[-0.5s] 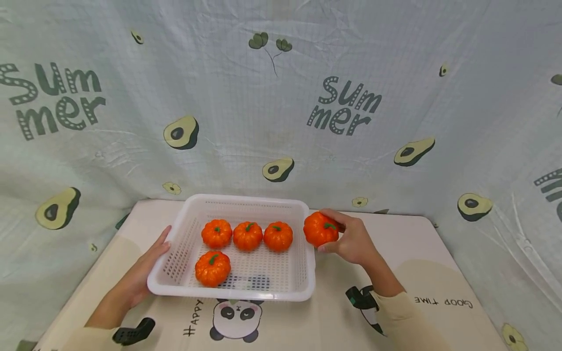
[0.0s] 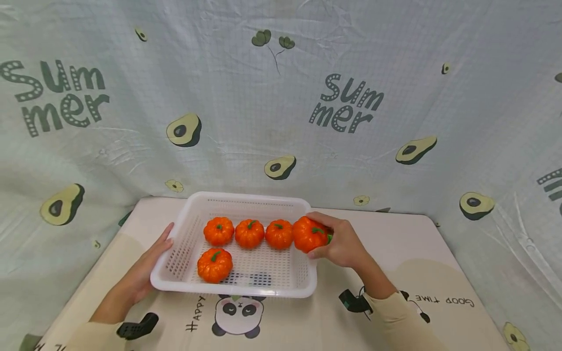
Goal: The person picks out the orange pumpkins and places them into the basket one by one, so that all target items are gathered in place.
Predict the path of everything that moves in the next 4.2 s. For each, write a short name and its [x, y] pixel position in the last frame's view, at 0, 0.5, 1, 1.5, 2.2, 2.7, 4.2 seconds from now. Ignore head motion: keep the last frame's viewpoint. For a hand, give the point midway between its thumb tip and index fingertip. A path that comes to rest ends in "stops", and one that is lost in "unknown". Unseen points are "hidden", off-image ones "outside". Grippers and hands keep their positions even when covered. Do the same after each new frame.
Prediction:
orange pumpkin: [310, 235] [299, 240] [288, 244] [282, 251] [280, 256] [279, 259] [277, 264]
right hand: [302, 235] [291, 241] [280, 245] [274, 253] [275, 258] [274, 260] [271, 267]

